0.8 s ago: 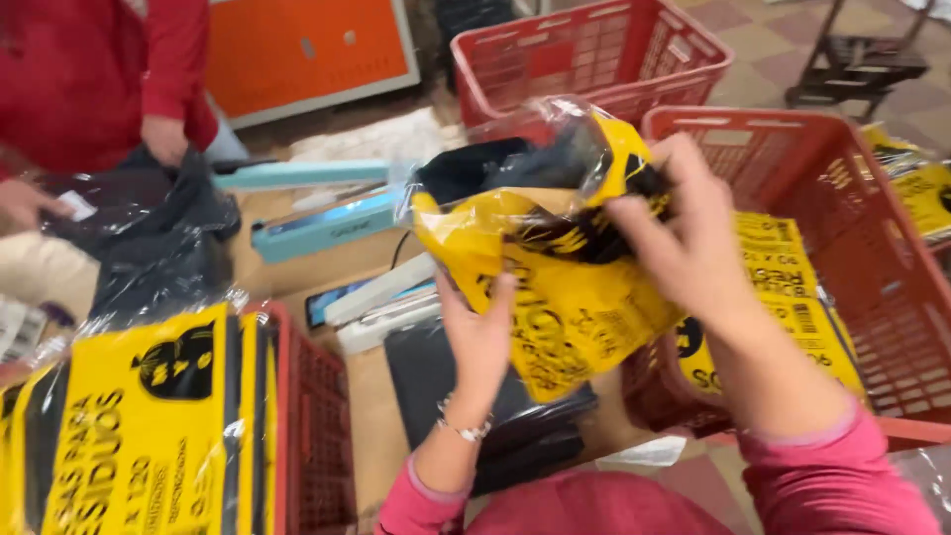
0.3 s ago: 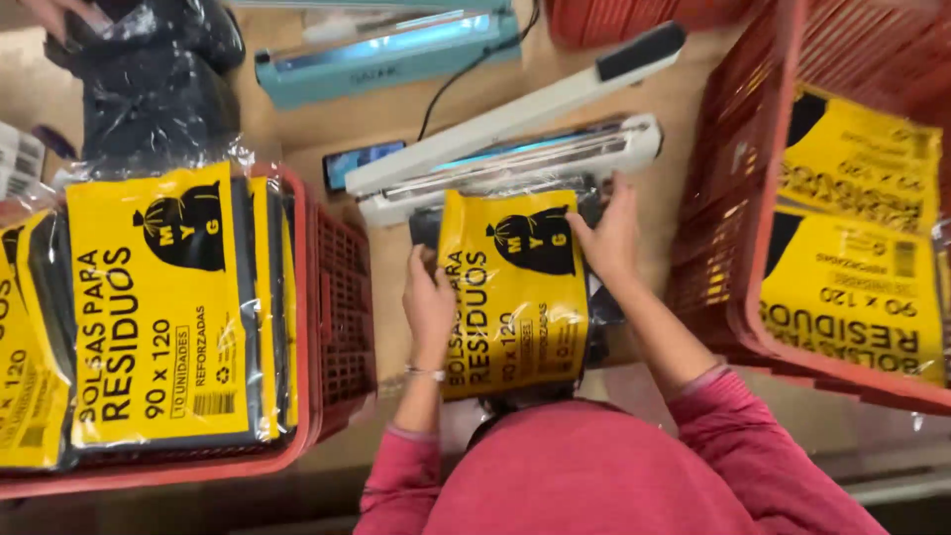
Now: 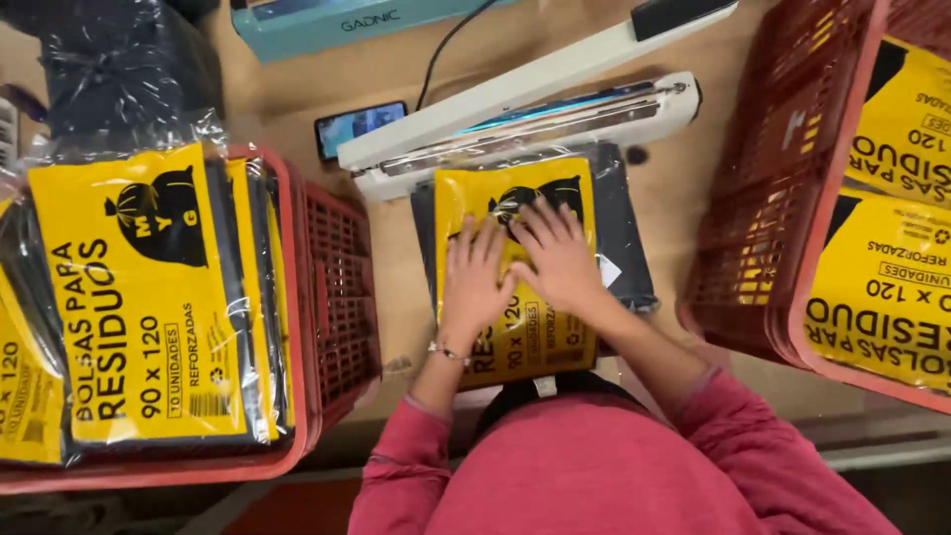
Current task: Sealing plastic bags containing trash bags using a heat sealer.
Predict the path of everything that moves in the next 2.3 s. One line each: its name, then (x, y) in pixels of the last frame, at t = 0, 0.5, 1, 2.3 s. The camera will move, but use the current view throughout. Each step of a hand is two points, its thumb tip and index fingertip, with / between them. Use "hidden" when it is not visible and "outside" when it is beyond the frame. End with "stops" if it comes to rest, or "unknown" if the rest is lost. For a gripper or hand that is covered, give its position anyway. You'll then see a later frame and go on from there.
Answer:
left hand: (516, 264)/(502, 230) (432, 179)/(424, 189) (421, 181)/(427, 181) (409, 164)/(415, 156)
right hand: (508, 263)/(510, 221) (567, 155)/(584, 147) (579, 148)/(590, 139) (574, 115)/(571, 118)

